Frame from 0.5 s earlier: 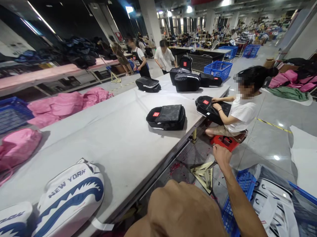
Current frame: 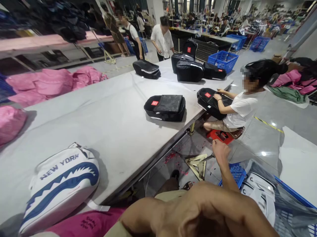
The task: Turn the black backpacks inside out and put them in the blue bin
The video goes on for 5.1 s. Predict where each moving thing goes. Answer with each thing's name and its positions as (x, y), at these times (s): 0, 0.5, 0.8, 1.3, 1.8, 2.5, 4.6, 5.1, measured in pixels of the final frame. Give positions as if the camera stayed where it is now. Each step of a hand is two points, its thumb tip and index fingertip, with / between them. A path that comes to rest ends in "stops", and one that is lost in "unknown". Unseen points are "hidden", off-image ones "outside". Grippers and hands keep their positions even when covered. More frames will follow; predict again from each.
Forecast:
black backpack with red logo: (165, 107) (165, 107) (165, 107) (163, 107) (158, 107) (157, 124) (156, 120) (158, 130)

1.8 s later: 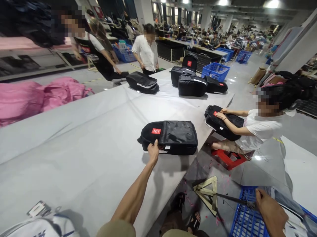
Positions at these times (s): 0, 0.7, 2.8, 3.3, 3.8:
black backpack with red logo: (169, 137) (181, 174) (178, 165) (186, 186) (228, 227)
left hand: (157, 140)/(156, 145) (204, 211)/(211, 199) unknown
right hand: (260, 189)/(258, 193) (186, 168)/(186, 153) (181, 159)/(177, 147) (203, 190)/(198, 179) outside

